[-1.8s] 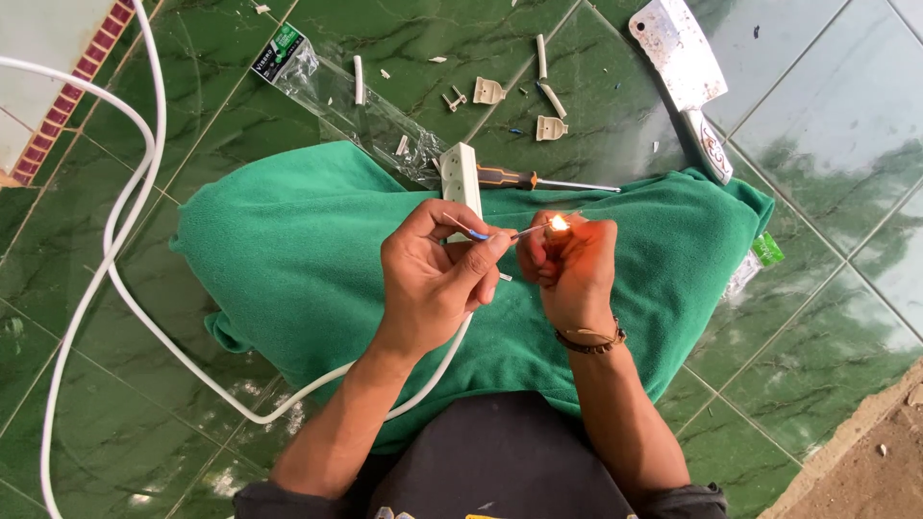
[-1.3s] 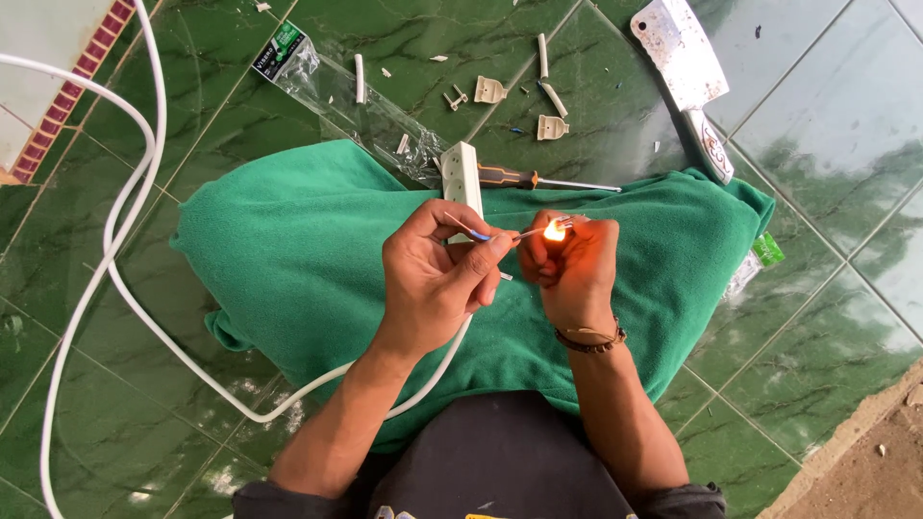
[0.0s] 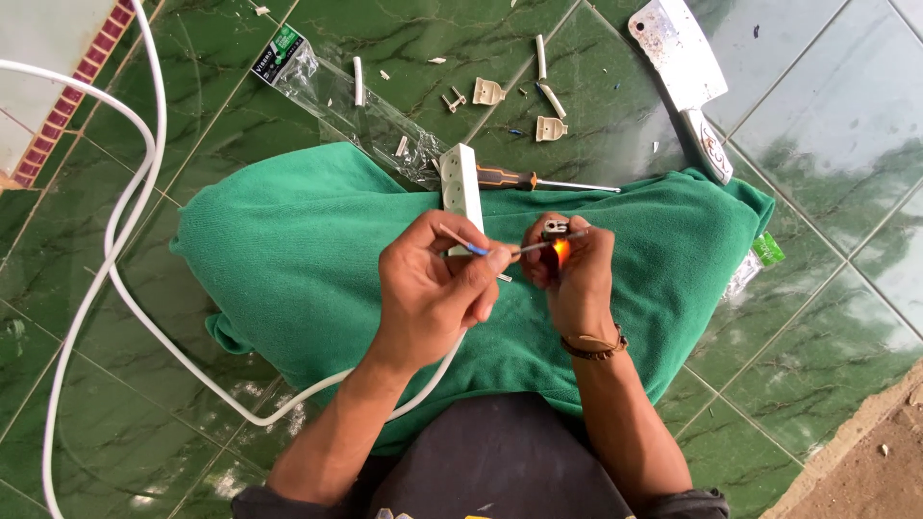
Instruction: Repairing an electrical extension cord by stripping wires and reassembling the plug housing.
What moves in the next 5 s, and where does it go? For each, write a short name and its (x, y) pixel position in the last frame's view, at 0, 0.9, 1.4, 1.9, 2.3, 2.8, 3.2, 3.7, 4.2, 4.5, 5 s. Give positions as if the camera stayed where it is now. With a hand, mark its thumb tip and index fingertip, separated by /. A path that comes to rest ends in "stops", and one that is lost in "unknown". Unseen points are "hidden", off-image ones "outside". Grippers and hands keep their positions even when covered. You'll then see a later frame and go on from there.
white electrical cable: (496, 255) (431, 432) (305, 417) (289, 383) (283, 394) (277, 412) (271, 426) (275, 411) (277, 421) (291, 419) (440, 372)
red lighter: (555, 234) (526, 293) stops
left hand: (496, 255)/(482, 247) (501, 431)/(472, 418) (459, 434)/(476, 420) (476, 342)/(474, 321) (484, 361)/(485, 335) (473, 368)/(477, 341) (452, 365)/(446, 341) (452, 359)/(460, 328) (475, 355)/(479, 338) (471, 343)/(469, 326) (533, 253)/(534, 249)
right hand: (579, 219)/(540, 252) (571, 441)/(586, 397) (717, 487)/(744, 475) (832, 298)/(828, 295) (588, 335)/(594, 299) (536, 356)/(530, 328) (786, 133)/(797, 133) (678, 218)/(680, 215) (516, 334)/(518, 327) (668, 165)/(649, 189) (591, 260)/(577, 248)

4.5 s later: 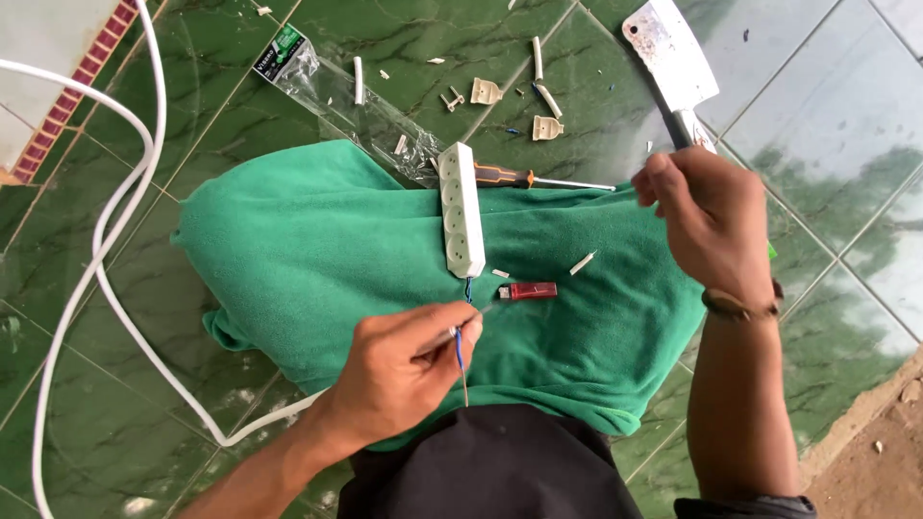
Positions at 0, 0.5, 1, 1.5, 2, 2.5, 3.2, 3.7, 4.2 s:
white electrical cable: (296, 408) (464, 350) (517, 218) (507, 220) (498, 227) (511, 247) (570, 229) (582, 203) (523, 274)
two-pin plug insert: (453, 99) (453, 99) (453, 99) (453, 99) (453, 99) (453, 99) (453, 99) (447, 84) (496, 110)
left hand: (476, 334)/(473, 318) (537, 247)/(538, 243) (517, 221)/(511, 224) (513, 230)/(509, 225) (504, 249)/(509, 240) (514, 272)/(522, 274) (454, 105)/(452, 66) (447, 96)/(447, 83) (509, 95)/(524, 107)
right hand: (671, 160)/(652, 184) (595, 254)/(580, 242) (563, 234)/(550, 221) (531, 218)/(526, 196) (531, 225)/(527, 204) (544, 239)/(522, 235) (626, 182)/(609, 182) (618, 179)/(612, 167) (556, 200)/(556, 193)

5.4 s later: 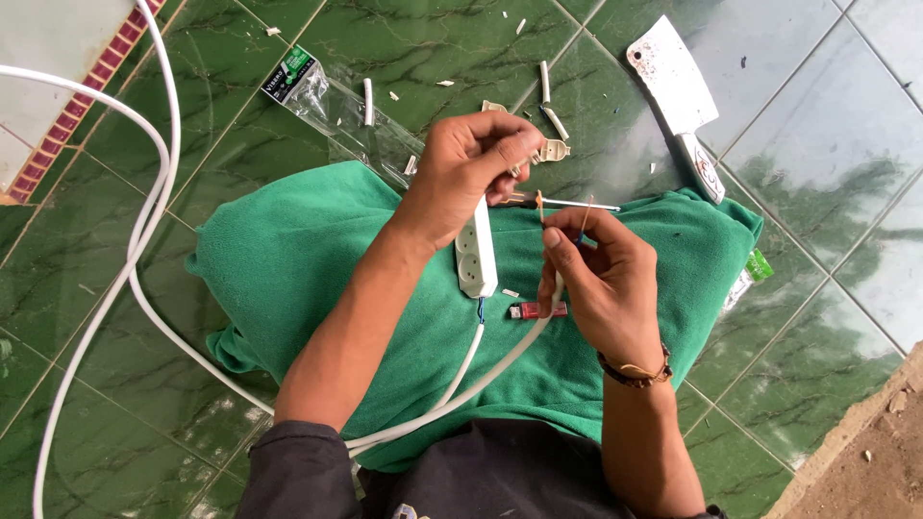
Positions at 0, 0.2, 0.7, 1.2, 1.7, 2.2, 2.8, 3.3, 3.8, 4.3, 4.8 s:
white electrical cable: (544, 320) (551, 301) (531, 290) stops
two-pin plug insert: (525, 161) (512, 159) (477, 112) (486, 151) (535, 197) (543, 216) (541, 222) (531, 210) (539, 192) (545, 193) (554, 220)
orange and black screwdriver: (538, 200) (538, 200) (538, 200) (583, 135) (787, 207) (738, 235) (710, 246) (641, 194) (633, 190) (640, 203) (838, 255)
left hand: (530, 138)/(539, 147) (519, 135)/(534, 141) (463, 116)/(476, 89) (503, 168)/(526, 144) (539, 191)/(552, 182) (550, 210)/(559, 200) (550, 210)/(557, 204) (546, 197)/(563, 185) (546, 220)/(554, 164) (556, 224)/(567, 171) (549, 240)/(581, 206)
right hand: (549, 239)/(547, 232) (573, 248)/(570, 244) (553, 213)/(555, 201) (582, 163)/(589, 145) outside outside/(859, 180) outside/(808, 166) (587, 184)/(604, 163) (573, 189)/(572, 181) (595, 182)/(594, 188) outside/(850, 270)

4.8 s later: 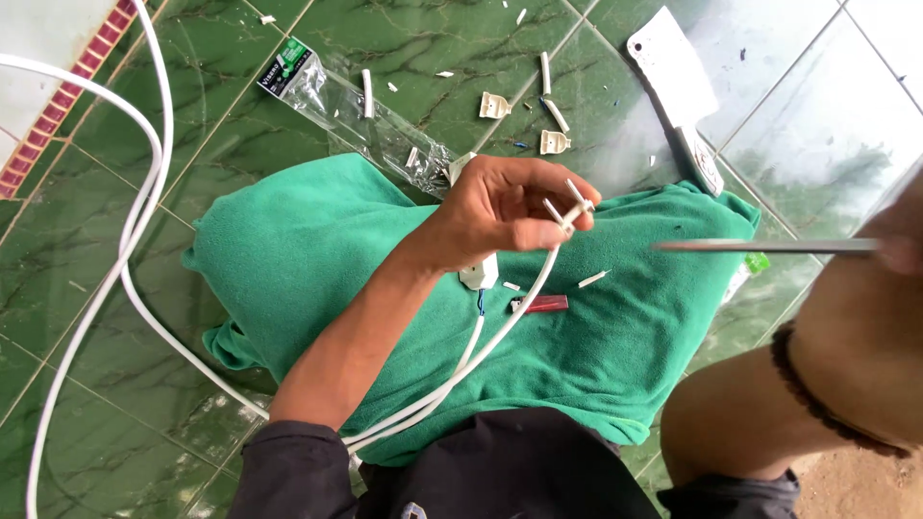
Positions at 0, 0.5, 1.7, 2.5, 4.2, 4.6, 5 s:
two-pin plug insert: (571, 211) (568, 205) (568, 197) (564, 193) (531, 147) (539, 144) (554, 159)
orange and black screwdriver: (858, 247) (716, 235) (722, 213) (731, 202) (600, 158) (615, 159) (649, 205)
left hand: (555, 234)/(587, 200) (557, 225)/(585, 203) (555, 212)/(576, 193) (555, 210)/(574, 190) (531, 156)/(521, 136) (539, 157)/(533, 135) (564, 185)/(555, 147)
right hand: outside/(859, 263) outside/(857, 305) outside/(856, 259) (913, 199)/(823, 183) unknown

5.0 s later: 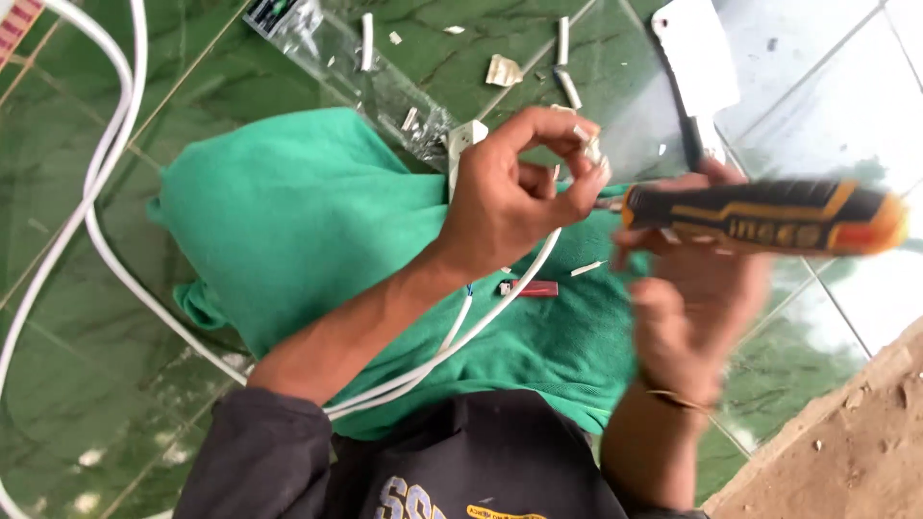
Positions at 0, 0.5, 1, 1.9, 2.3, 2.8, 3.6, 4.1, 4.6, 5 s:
two-pin plug insert: (591, 150) (585, 161) (601, 221) (604, 218) (601, 209) (603, 213) (604, 223) (602, 216) (570, 196) (511, 183)
orange and black screwdriver: (692, 212) outside (801, 269) (816, 269) hidden hidden (877, 229) (851, 232) outside (685, 280)
left hand: (599, 179)/(593, 136) (568, 184)/(602, 152) (584, 238)/(619, 217) (584, 237)/(618, 218) (583, 223)/(618, 211) (580, 226)/(619, 216) (582, 238)/(618, 226) (581, 227)/(618, 219) (554, 201)/(584, 199) (507, 194)/(525, 176)
right hand: (686, 261)/(764, 195) outside outside outside unknown

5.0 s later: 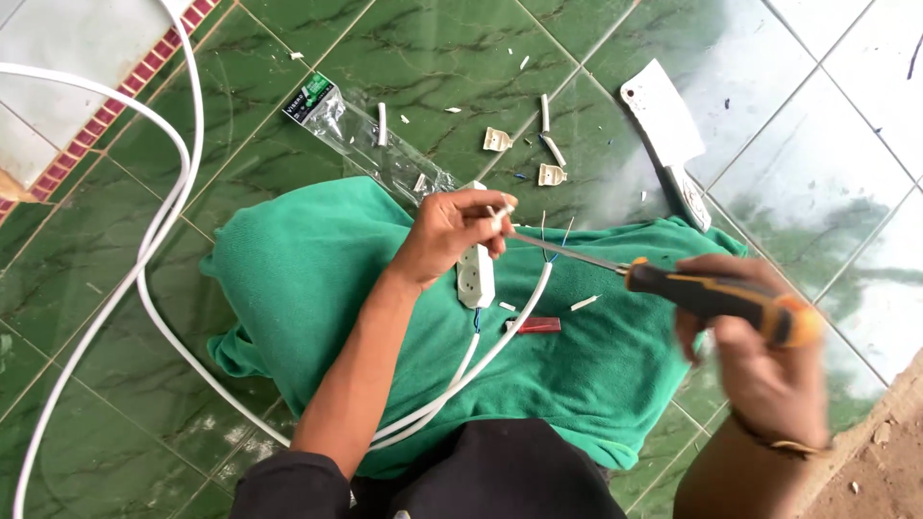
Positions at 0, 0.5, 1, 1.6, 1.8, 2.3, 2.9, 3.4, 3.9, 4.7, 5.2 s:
two-pin plug insert: (500, 215) (469, 190) (466, 183) (478, 210) (478, 215) (502, 233) (496, 241) (493, 253) (475, 257) (491, 291) (492, 289)
orange and black screwdriver: (649, 280) (585, 327) (552, 342) (552, 361) (556, 367) (590, 387) (612, 393) (633, 385) (621, 389) (613, 441) (614, 420)
left hand: (497, 224)/(512, 208) (470, 191)/(480, 181) (463, 189)/(461, 158) (479, 218)/(483, 194) (480, 225)/(481, 199) (498, 236)/(501, 204) (490, 247)/(494, 222) (493, 254)/(494, 229) (477, 263)/(471, 240) (495, 302)/(487, 278) (497, 296)/(487, 274)
right hand: (735, 327)/(710, 279) (646, 385)/(617, 326) (559, 362)/(566, 346) (555, 383)/(543, 331) (568, 387)/(545, 338) (601, 414)/(579, 362) (635, 423)/(621, 356) (638, 419)/(617, 374) (642, 414)/(623, 350) (619, 458)/(600, 403) (634, 457)/(602, 403)

